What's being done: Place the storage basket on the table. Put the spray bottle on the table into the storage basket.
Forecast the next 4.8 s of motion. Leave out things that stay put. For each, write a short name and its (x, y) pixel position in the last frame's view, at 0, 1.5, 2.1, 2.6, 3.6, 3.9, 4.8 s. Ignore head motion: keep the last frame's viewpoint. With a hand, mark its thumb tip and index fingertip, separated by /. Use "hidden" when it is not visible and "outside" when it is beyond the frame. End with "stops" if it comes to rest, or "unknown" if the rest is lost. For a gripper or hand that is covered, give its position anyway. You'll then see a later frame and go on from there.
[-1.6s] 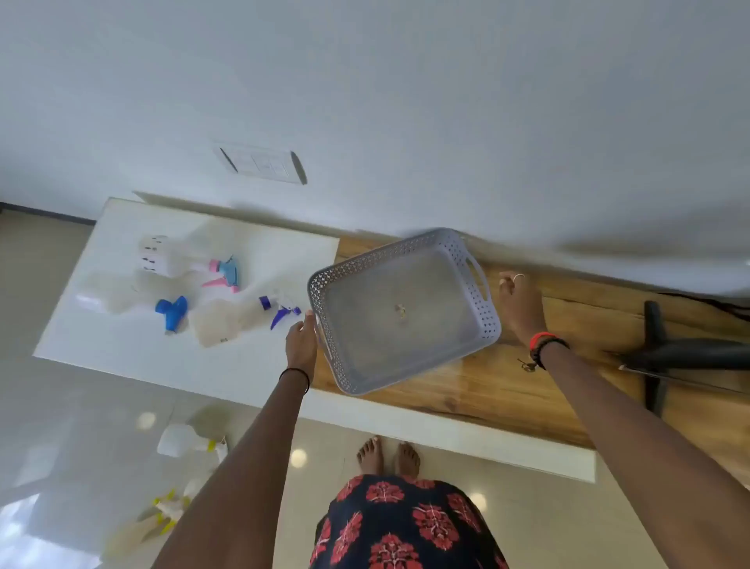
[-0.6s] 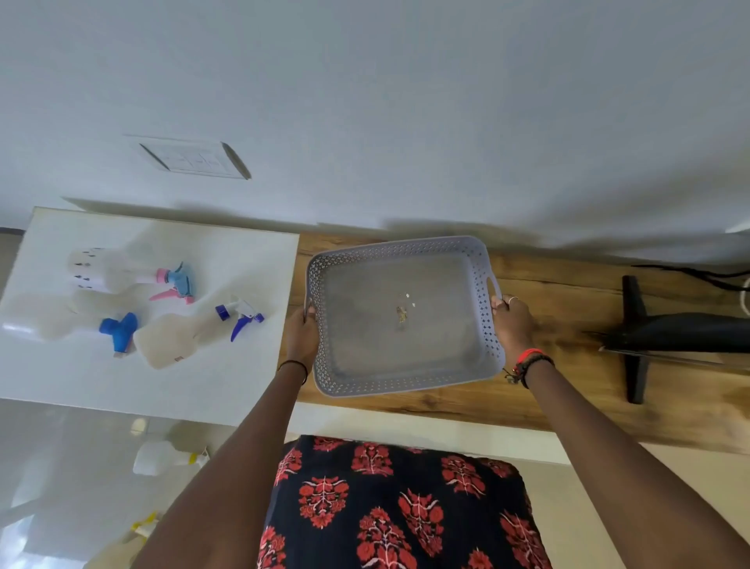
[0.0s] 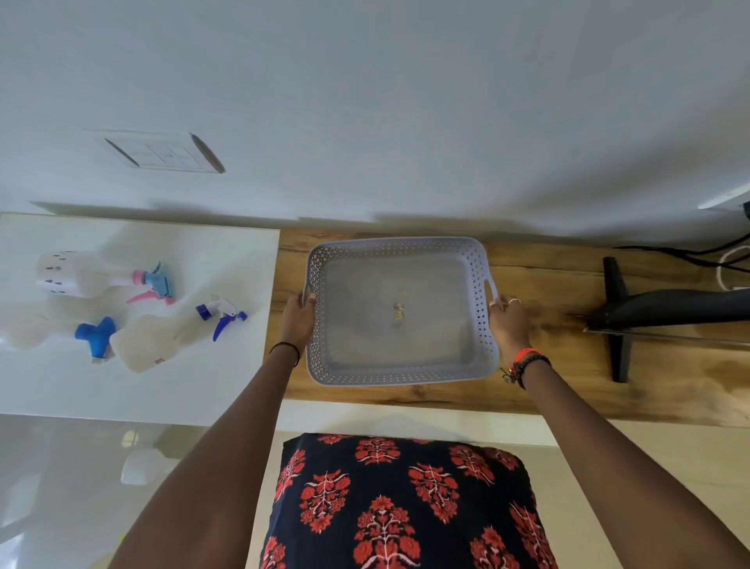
spray bottle with white head and indigo trigger: (166, 337) (166, 337) (190, 288) (284, 282) (341, 279) (338, 271) (332, 266)
left hand: (313, 294)/(315, 298) (172, 349)/(134, 307) (206, 318)/(168, 282) (297, 318)/(261, 267) (347, 300)/(319, 267) (340, 289)/(315, 254) (288, 305)/(276, 277)
right hand: (496, 302)/(494, 302) (206, 356)/(214, 354) (203, 296)/(203, 301) (299, 287)/(292, 282) (354, 285)/(356, 270) (352, 279)/(355, 268) (343, 312)/(340, 306)

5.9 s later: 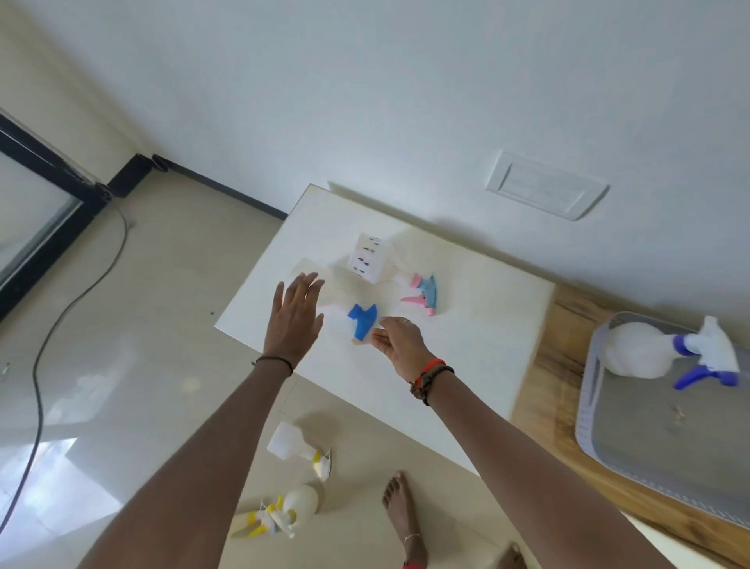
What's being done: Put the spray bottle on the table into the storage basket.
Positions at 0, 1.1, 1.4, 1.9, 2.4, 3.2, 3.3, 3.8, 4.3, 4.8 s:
spray bottle with blue head: (330, 296) (342, 322) (374, 331) (522, 395) (727, 479) (740, 398) (729, 395) (722, 382) (719, 372) (721, 374)
left hand: (317, 314)/(317, 279) (339, 350)/(313, 307) (380, 367)/(347, 322) (533, 436)/(490, 374) (743, 538)/(684, 437) (728, 429)/(693, 372) (717, 423)/(680, 368) (707, 407)/(679, 374) (704, 399)/(676, 372) (665, 435)/(663, 426)
right hand: (378, 326)/(372, 322) (345, 340)/(337, 330) (383, 346)/(381, 331) (531, 389)/(513, 392) (736, 486)/(723, 469) outside outside/(740, 394) (744, 390)/(730, 378) (732, 390)/(711, 387) (696, 436)/(684, 435)

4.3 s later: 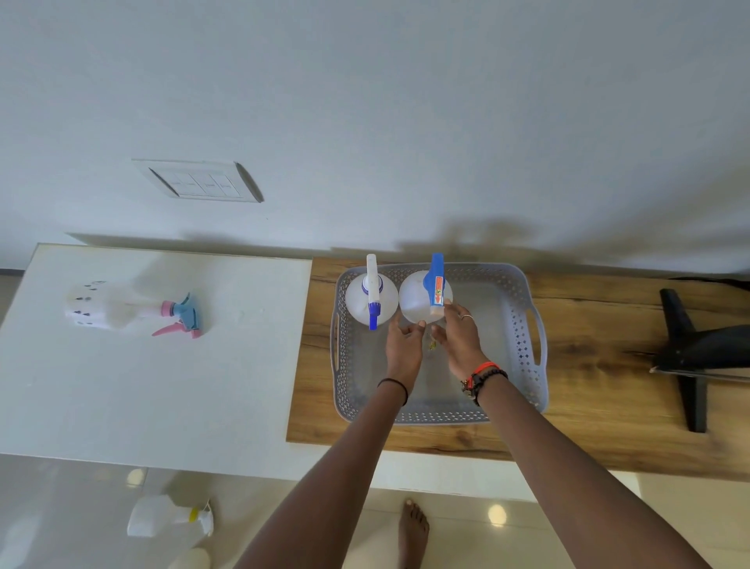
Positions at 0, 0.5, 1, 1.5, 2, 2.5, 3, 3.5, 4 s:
spray bottle with pink and teal head: (123, 309) (123, 309) (123, 309) (123, 309) (128, 307) (137, 329) (216, 366) (372, 397) (490, 358)
left hand: (421, 324)/(406, 307) (369, 376)/(371, 367) (179, 381)/(183, 370) (89, 343)/(85, 297) (103, 328)/(105, 280) (131, 367)/(107, 322) (217, 412)/(180, 355) (387, 448)/(348, 374) (494, 399)/(471, 337)
right hand: (444, 306)/(444, 307) (408, 363)/(398, 366) (252, 378)/(249, 380) (129, 345)/(126, 339) (114, 334)/(128, 323) (137, 334)/(136, 329) (226, 354)/(215, 351) (390, 396)/(384, 390) (514, 353)/(503, 342)

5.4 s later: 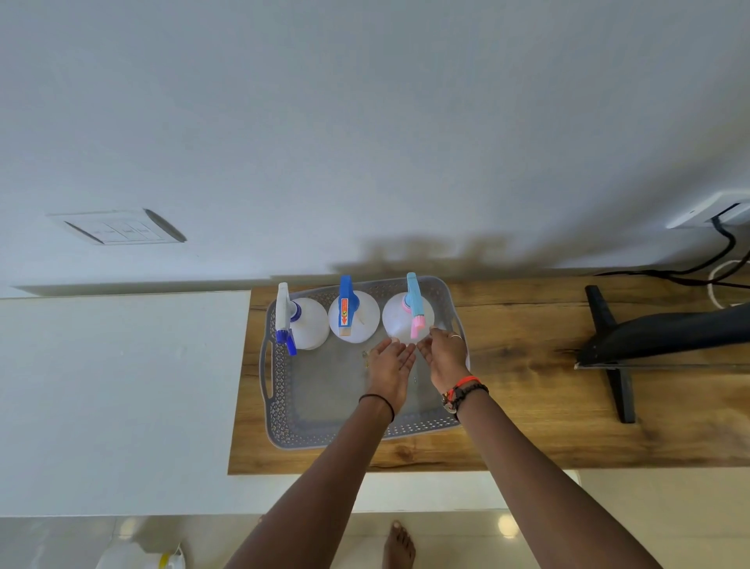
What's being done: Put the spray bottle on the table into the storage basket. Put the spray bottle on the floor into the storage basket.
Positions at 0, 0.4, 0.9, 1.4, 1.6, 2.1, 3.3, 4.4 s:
left hand: (399, 345)/(397, 340) (396, 339)/(393, 329) (375, 368)/(375, 364) (247, 475)/(256, 468) (160, 554)/(174, 541) outside outside outside
right hand: (432, 333)/(429, 335) (429, 332)/(424, 328) (415, 370)/(411, 369) (311, 458)/(306, 465) (249, 513)/(238, 523) outside outside outside

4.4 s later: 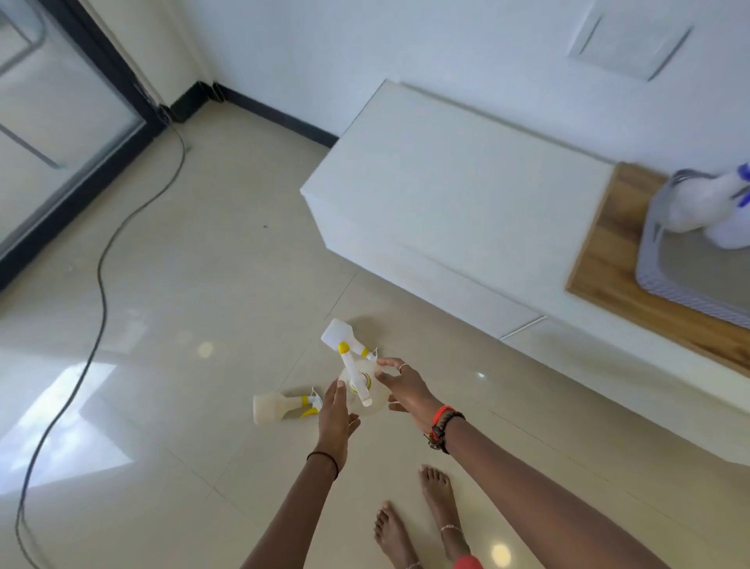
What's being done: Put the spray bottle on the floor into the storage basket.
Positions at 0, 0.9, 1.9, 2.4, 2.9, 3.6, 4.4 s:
spray bottle with yellow trigger and yellow nozzle: (361, 382) (586, 332) outside (710, 257) (696, 262) (693, 259) (689, 255)
left hand: (343, 382)/(347, 377) (588, 306)/(562, 320) outside/(738, 236) (710, 247)/(686, 255) (685, 263)/(669, 271) (681, 252)/(685, 240) (681, 265)/(681, 245)
right hand: (378, 371)/(377, 363) (627, 318)/(608, 324) outside (726, 234)/(710, 240) (693, 237)/(688, 240) (725, 253)/(705, 261) (748, 259)/(723, 273)

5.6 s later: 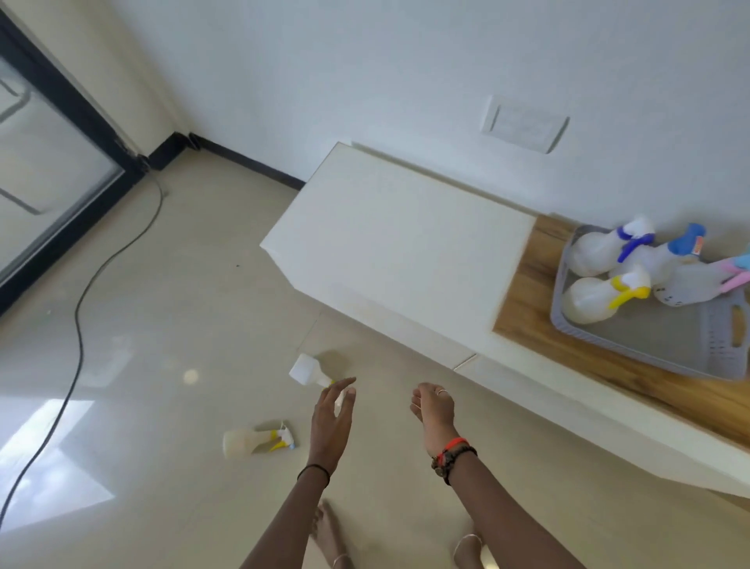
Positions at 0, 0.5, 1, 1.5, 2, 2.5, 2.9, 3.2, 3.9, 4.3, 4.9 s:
spray bottle with white head and yellow collar: (312, 373) (312, 373) (312, 373) (315, 376) (304, 378) (308, 358) (327, 347) (371, 348) (561, 354) (639, 363) (695, 322)
left hand: (352, 390)/(360, 380) (249, 399)/(255, 391) (284, 393)/(282, 370) (300, 387)/(309, 354) (302, 399)/(291, 369) (313, 382)/(293, 352) (331, 379)/(310, 339) (374, 384)/(351, 335) (585, 405)/(552, 336) (666, 409)/(625, 349) (707, 353)/(682, 297)
right hand: (421, 389)/(418, 388) (326, 394)/(321, 394) (316, 362)/(312, 363) (316, 361)/(315, 363) (308, 371)/(300, 370) (321, 368)/(316, 367) (341, 349)/(333, 351) (384, 348)/(371, 350) (601, 359)/(580, 352) (685, 362)/(672, 361) (731, 322)/(728, 324)

